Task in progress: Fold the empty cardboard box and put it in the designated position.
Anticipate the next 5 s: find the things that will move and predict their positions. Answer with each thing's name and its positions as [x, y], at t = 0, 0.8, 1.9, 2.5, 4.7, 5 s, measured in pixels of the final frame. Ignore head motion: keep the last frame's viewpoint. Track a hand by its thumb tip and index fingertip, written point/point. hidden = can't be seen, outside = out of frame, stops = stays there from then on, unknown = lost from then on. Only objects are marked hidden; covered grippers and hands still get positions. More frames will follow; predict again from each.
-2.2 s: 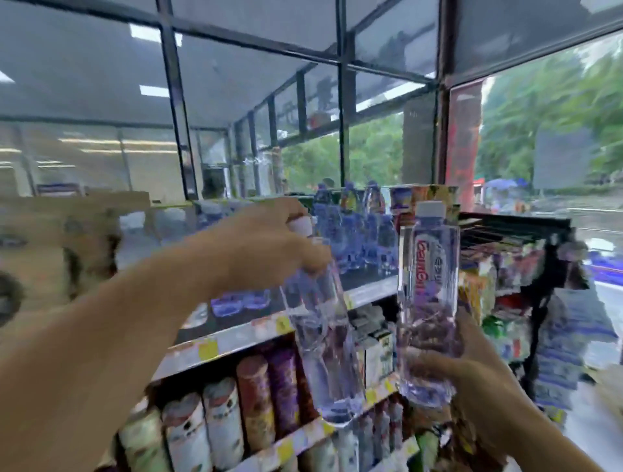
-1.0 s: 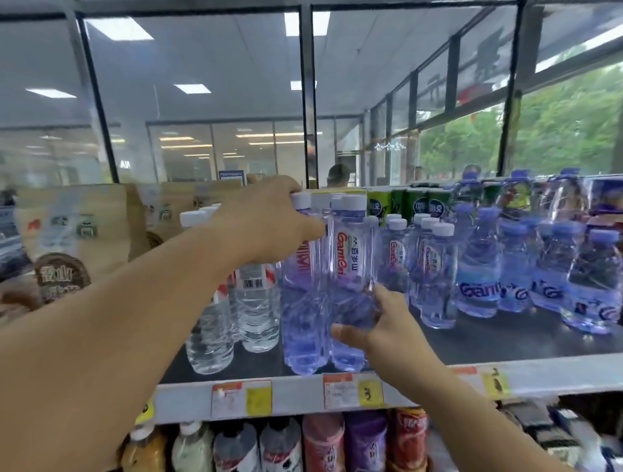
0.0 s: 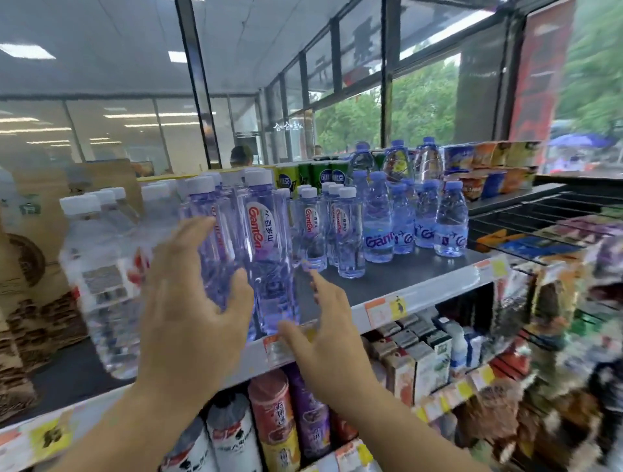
left hand: [242, 266]/[213, 217] outside outside outside outside outside
right hand: [281, 316]/[312, 264] outside outside outside outside outside

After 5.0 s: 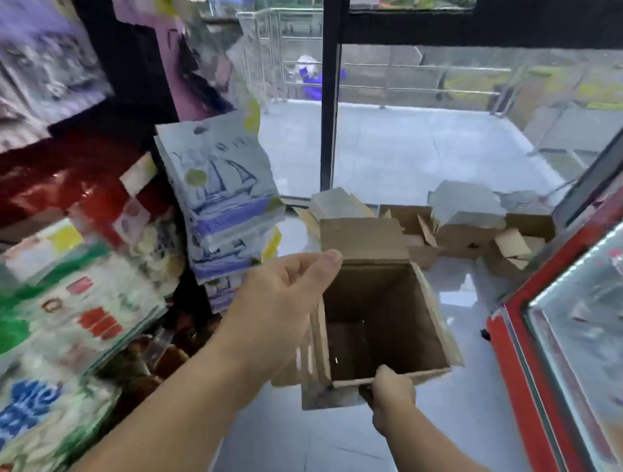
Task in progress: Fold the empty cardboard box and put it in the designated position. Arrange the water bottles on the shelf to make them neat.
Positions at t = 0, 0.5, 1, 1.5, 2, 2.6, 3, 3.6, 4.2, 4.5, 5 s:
open empty cardboard box: [372, 316] [372, 273] [372, 239] [372, 239] hidden hidden hidden hidden hidden hidden hidden
left hand: [345, 254]/[346, 265] [358, 246]/[358, 242] [365, 189]/[365, 186] unknown
right hand: [378, 372]/[376, 376] [370, 312]/[369, 314] [344, 250]/[338, 255] outside unknown

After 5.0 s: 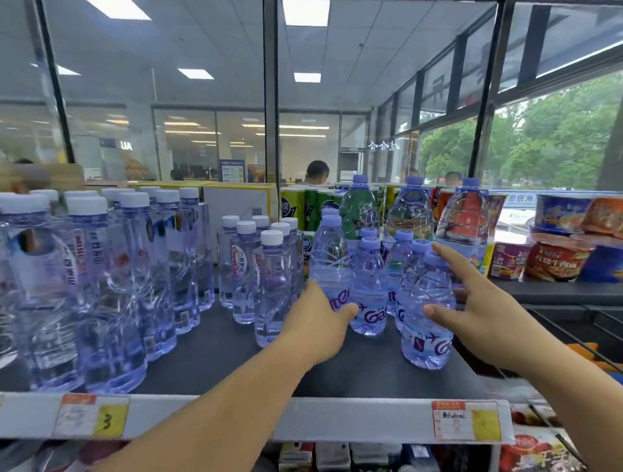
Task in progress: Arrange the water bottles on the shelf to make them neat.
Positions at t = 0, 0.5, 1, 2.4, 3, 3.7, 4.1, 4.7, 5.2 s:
small blue-capped Ganten water bottle: [428, 312] [416, 306] stops
small white-capped Ganten water bottle: [246, 272] [246, 272] [248, 271] [244, 278] [256, 276] [239, 284] [239, 286] [239, 285] [250, 286]
small white-capped Ganten water bottle: [230, 262] [230, 262] [230, 262] [230, 262] [224, 259] [221, 263] [233, 258] [254, 251] [254, 251]
left hand: [353, 300]/[333, 283] [271, 300]/[251, 267] [259, 293]/[241, 266] [252, 309]/[235, 289] [256, 303]/[242, 286] [240, 309]/[222, 274] [245, 308]/[226, 273] [214, 245]/[242, 252] [222, 241]/[258, 258]
right hand: [421, 306]/[430, 242] [301, 264]/[305, 237] [257, 277]/[272, 222] [270, 279]/[282, 221] [210, 210]/[220, 201] [210, 230]/[219, 224] [250, 226]/[243, 230] [254, 180]/[269, 212] [275, 275]/[283, 218]

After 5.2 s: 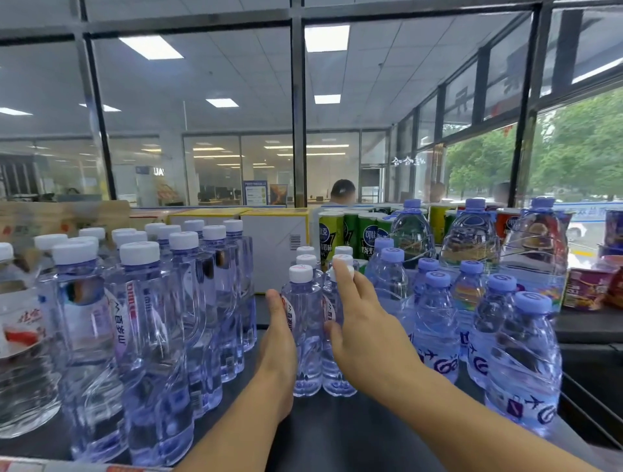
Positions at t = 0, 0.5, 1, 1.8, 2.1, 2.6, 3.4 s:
tall white-capped Ganten water bottle: [88, 353] [88, 353] [88, 353] [88, 353] [88, 353] [90, 350] [106, 342]
tall white-capped Ganten water bottle: [152, 357] [152, 357] [152, 357] [152, 357] [152, 357] [164, 347] [177, 342]
left hand: [276, 284]/[307, 295] [331, 308]/[284, 296] [343, 343]/[272, 306] [67, 408]/[23, 362] [97, 413]/[33, 379] [116, 395]/[91, 341] [130, 382]/[103, 332]
right hand: [331, 319]/[339, 254] [473, 375]/[482, 345] [483, 328]/[486, 303] [187, 412]/[206, 348] [145, 424]/[196, 344] [132, 418]/[200, 341] [155, 402]/[196, 330]

